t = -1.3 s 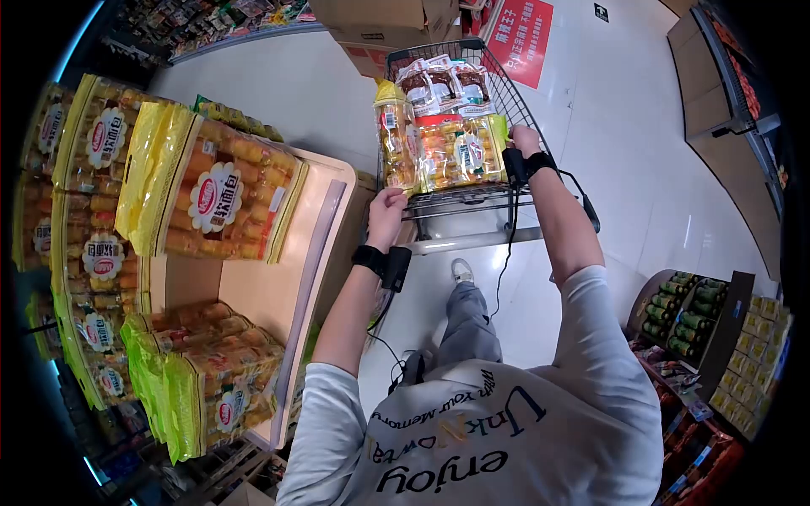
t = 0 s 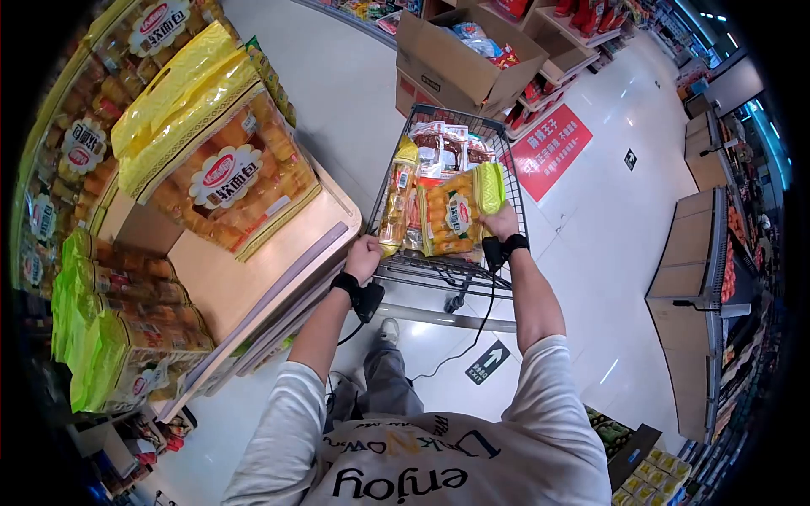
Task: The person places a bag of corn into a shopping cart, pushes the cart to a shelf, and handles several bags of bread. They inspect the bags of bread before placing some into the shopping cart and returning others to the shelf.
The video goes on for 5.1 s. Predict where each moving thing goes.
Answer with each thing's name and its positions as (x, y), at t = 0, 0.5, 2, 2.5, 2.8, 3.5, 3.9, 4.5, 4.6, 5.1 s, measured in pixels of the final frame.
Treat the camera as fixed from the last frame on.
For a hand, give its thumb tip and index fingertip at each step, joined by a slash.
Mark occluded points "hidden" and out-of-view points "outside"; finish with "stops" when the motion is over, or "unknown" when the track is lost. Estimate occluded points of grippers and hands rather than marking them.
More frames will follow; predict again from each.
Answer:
green-topped bag of bread: (461, 211) (457, 275) (329, 431) (325, 434) (323, 436) (156, 438) (101, 396) (103, 367) (105, 364) (121, 377)
left hand: (376, 246)/(376, 240) (396, 308)/(344, 240) (272, 416)/(292, 415) (268, 420)/(288, 414) (264, 424)/(288, 420) (144, 444)/(138, 428) (100, 410)/(95, 398) (100, 372)/(99, 367) (107, 375)/(104, 368) (183, 417)/(184, 419)
right hand: (481, 217)/(497, 206) (526, 315)/(552, 268) (376, 453)/(360, 432) (371, 458)/(355, 436) (368, 457)/(353, 436) (169, 466)/(153, 439) (109, 406)/(97, 388) (128, 396)/(105, 385) (135, 395)/(115, 382) (198, 418)/(199, 419)

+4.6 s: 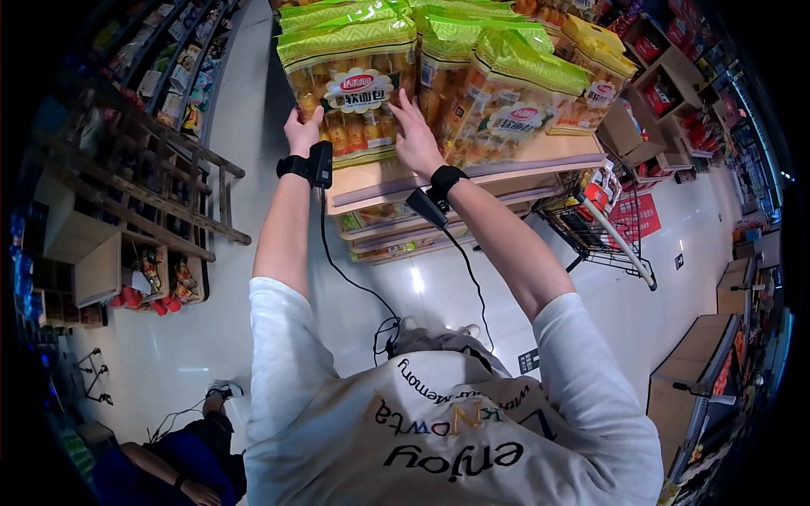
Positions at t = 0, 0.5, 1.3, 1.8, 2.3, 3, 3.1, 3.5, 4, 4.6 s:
green-topped bag of bread: (353, 89) (358, 115) stops
yellow-topped bag of bread: (597, 173) (597, 173) (597, 173) (586, 169) (585, 175) (597, 163) (602, 158) (626, 165) (626, 190) (510, 360)
left hand: (323, 104)/(311, 99) (326, 233)/(328, 234) (584, 179)/(581, 179) (590, 177)/(586, 176) (587, 178)/(583, 173) (592, 176)/(590, 173) (594, 177)/(592, 174) (577, 223)/(577, 220) (505, 275)/(509, 273) (476, 419)/(463, 408)
right hand: (403, 133)/(392, 102) (441, 212)/(437, 215) (613, 172)/(608, 172) (574, 174)/(588, 176) (582, 179)/(591, 186) (600, 162)/(604, 164) (607, 158)/(610, 159) (626, 163)/(631, 165) (626, 204)/(632, 197) (552, 351)/(536, 343)

